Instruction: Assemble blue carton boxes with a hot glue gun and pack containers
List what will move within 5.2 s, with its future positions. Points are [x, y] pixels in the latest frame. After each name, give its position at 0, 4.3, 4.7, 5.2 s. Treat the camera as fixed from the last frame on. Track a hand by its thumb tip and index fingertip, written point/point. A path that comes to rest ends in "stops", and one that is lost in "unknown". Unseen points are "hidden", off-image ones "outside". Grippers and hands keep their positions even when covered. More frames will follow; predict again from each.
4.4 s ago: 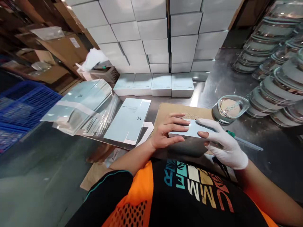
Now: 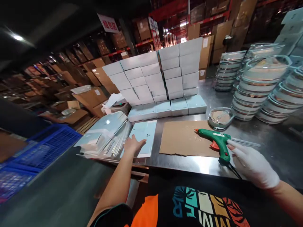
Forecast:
light blue carton box: [142, 137] [191, 134] [188, 132] [188, 132]
left hand: [145, 140]/[134, 137] [181, 130]/[176, 123] [180, 136]/[174, 125] [187, 146]/[191, 129]
right hand: [231, 149]/[224, 146] [205, 116]/[200, 110] [198, 138]/[196, 124] [192, 145]/[188, 120]

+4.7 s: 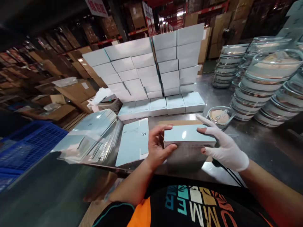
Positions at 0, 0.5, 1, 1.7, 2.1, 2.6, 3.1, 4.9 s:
light blue carton box: [187, 144] [187, 142] [168, 112] [179, 128] [201, 149] [187, 155] [179, 146] [180, 140]
green hot glue gun: [217, 161] [217, 161] [217, 161] [217, 161] [217, 161] [217, 161] [209, 143] hidden
round glass container with lid: [220, 117] [220, 117] [223, 118] [241, 102] [205, 134] [186, 146] hidden hidden
left hand: [177, 147]/[170, 133] [186, 158]/[191, 137] [160, 136]/[149, 121] [167, 150]/[158, 132] [183, 165]/[176, 144] [181, 162]/[177, 145] [173, 150]/[167, 137] [179, 139]/[171, 131]
right hand: [198, 147]/[196, 130] [192, 158]/[188, 127] [225, 121]/[221, 123] [266, 98]/[258, 95] [220, 125]/[216, 117] [206, 164]/[192, 141] [202, 134]/[204, 130] unknown

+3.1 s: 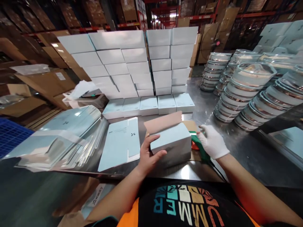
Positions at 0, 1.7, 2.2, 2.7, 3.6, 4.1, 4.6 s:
light blue carton box: [170, 146] [174, 138] [176, 141] [180, 143] [171, 139] [146, 112] [113, 99]
green hot glue gun: [199, 143] hidden [206, 132] [201, 131] stops
left hand: [165, 150]/[158, 137] [171, 139]/[163, 130] [167, 138]/[160, 130] [169, 141]/[166, 133] [171, 149]/[169, 131] [143, 121]/[137, 118] [105, 98]/[98, 96]

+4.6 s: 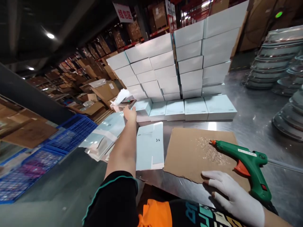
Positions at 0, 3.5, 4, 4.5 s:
light blue carton box: [142, 107] [142, 113] stops
light blue carton box: [150, 146] [218, 171] [213, 171] [216, 181]
green hot glue gun: [244, 161] [277, 206] outside [252, 178]
left hand: [135, 105]/[130, 104] [218, 182]/[202, 153] [211, 175]/[196, 149] [196, 164]/[190, 142]
right hand: [213, 189]/[204, 185] [251, 210]/[263, 211] [273, 166]/[274, 175] [256, 151]/[247, 157]

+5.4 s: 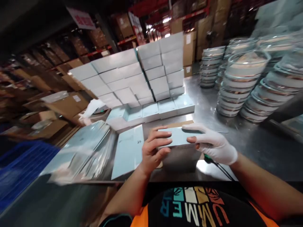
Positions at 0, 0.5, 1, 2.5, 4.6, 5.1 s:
light blue carton box: [178, 146] [154, 119] [161, 124] [169, 149] [168, 150] [165, 149]
round glass container with lid: [247, 65] [261, 62] [281, 49] [171, 140] hidden hidden
left hand: [168, 150]/[170, 142] [141, 132]/[114, 109] [152, 143]/[139, 130] [169, 154]/[166, 144] [173, 149]/[166, 142] [168, 146]/[161, 139]
right hand: [193, 146]/[184, 140] [213, 89]/[222, 69] [259, 50]/[257, 51] [185, 147]/[179, 134] unknown

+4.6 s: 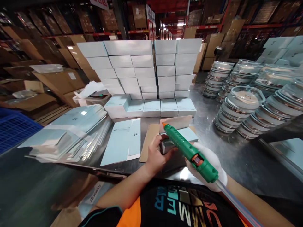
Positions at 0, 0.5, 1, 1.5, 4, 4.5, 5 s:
light blue carton box: [179, 145] [175, 143] [169, 143] [170, 145] [138, 102] stops
light blue carton box: [122, 141] [122, 141] [122, 141] [122, 141] [120, 133] [174, 146] [174, 135]
green hot glue gun: hidden hidden [198, 143] [205, 139] stops
left hand: [175, 147]/[169, 139] [170, 143]/[164, 135] [158, 137]/[156, 132] [163, 147]/[160, 139] [109, 122]/[106, 129] [168, 172]/[164, 122] [159, 136]/[156, 140]

